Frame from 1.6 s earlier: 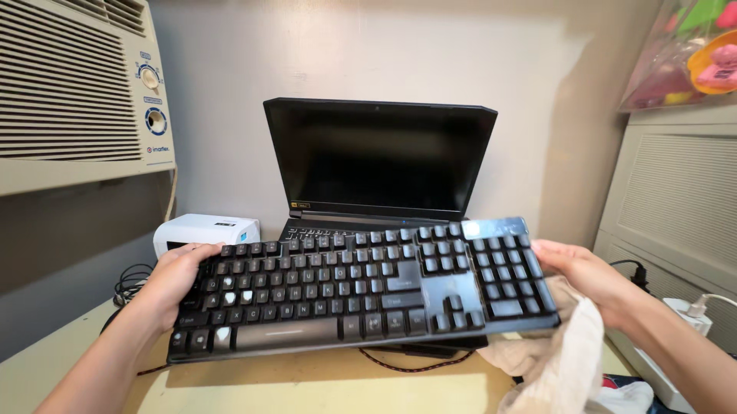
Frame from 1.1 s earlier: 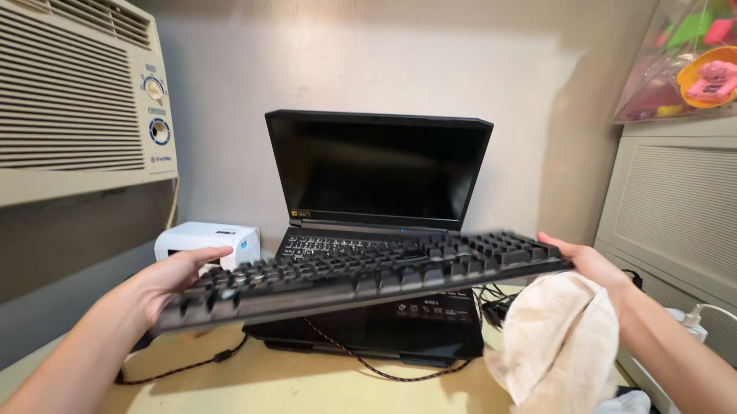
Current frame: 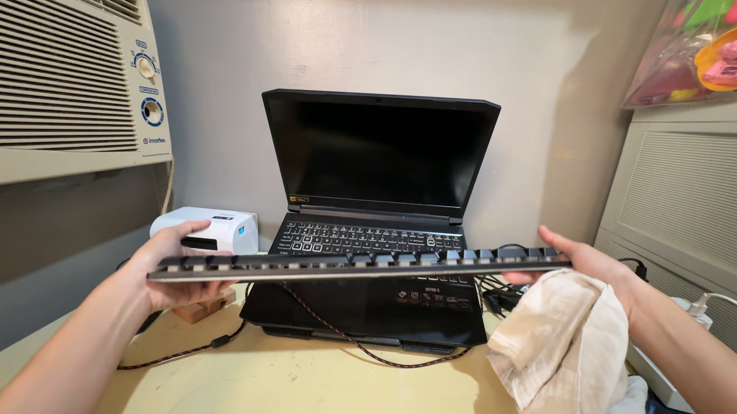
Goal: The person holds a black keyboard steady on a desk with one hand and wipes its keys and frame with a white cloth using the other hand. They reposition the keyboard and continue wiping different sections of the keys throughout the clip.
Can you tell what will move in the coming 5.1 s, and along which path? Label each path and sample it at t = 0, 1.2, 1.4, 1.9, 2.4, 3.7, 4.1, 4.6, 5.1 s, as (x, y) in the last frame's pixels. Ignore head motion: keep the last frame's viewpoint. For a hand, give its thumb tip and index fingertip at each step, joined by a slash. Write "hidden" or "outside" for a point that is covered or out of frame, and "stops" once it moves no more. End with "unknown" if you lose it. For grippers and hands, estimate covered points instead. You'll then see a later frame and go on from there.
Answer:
black keyboard: (359, 266) (347, 303) (341, 306) (341, 310) (340, 310) (333, 309) (335, 308) (325, 307) (348, 306)
white cloth: (561, 343) (546, 379) (543, 377) (547, 375) (566, 298) (433, 303) (433, 326) (407, 317) (317, 326)
left hand: (206, 221)/(229, 255) (200, 245)/(224, 252) (196, 249)/(219, 254) (189, 255)/(213, 257) stops
right hand: (539, 236)/(513, 268) (512, 278)/(475, 312) (502, 289)/(476, 310) (503, 292)/(486, 312) (568, 205)/(577, 223) (307, 268)/(302, 260) (374, 266)/(366, 243) (335, 269)/(335, 261) (245, 271)/(236, 258)

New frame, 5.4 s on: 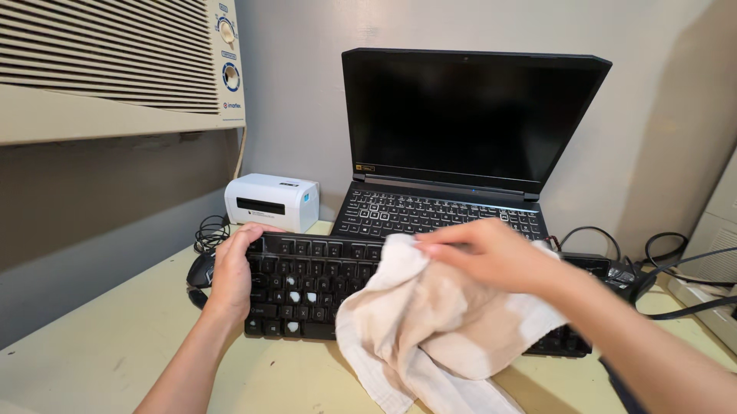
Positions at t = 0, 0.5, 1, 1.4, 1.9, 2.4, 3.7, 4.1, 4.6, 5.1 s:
white cloth: (432, 322) (407, 318) (353, 309) (428, 314) (398, 317) (355, 313) (356, 295) (404, 308) (649, 295) (606, 327)
right hand: (429, 253)/(414, 241) (359, 256)/(343, 241) (314, 251)/(300, 242) (464, 259)/(448, 250) (381, 242)/(386, 245) (299, 252)/(302, 237) (276, 262)/(281, 221) (439, 233)/(434, 223) (641, 178)/(647, 180) (543, 275)/(547, 256)

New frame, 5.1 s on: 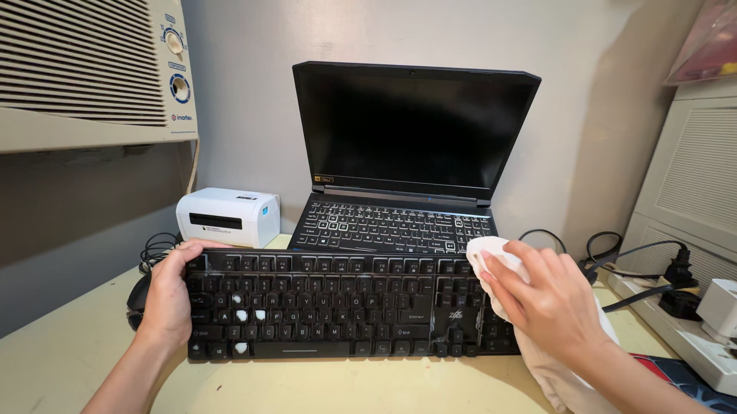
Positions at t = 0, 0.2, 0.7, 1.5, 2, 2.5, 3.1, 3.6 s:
white cloth: (547, 328) (574, 331) (582, 344) (549, 342) (548, 354) (554, 354) (550, 364) (559, 361)
right hand: (489, 280)/(492, 261) (493, 302)/(493, 281) (487, 376)/(487, 365) (448, 361)/(441, 343) (449, 342)/(446, 337) (452, 350)/(458, 342) (439, 353)/(446, 342) (439, 337)/(442, 335)

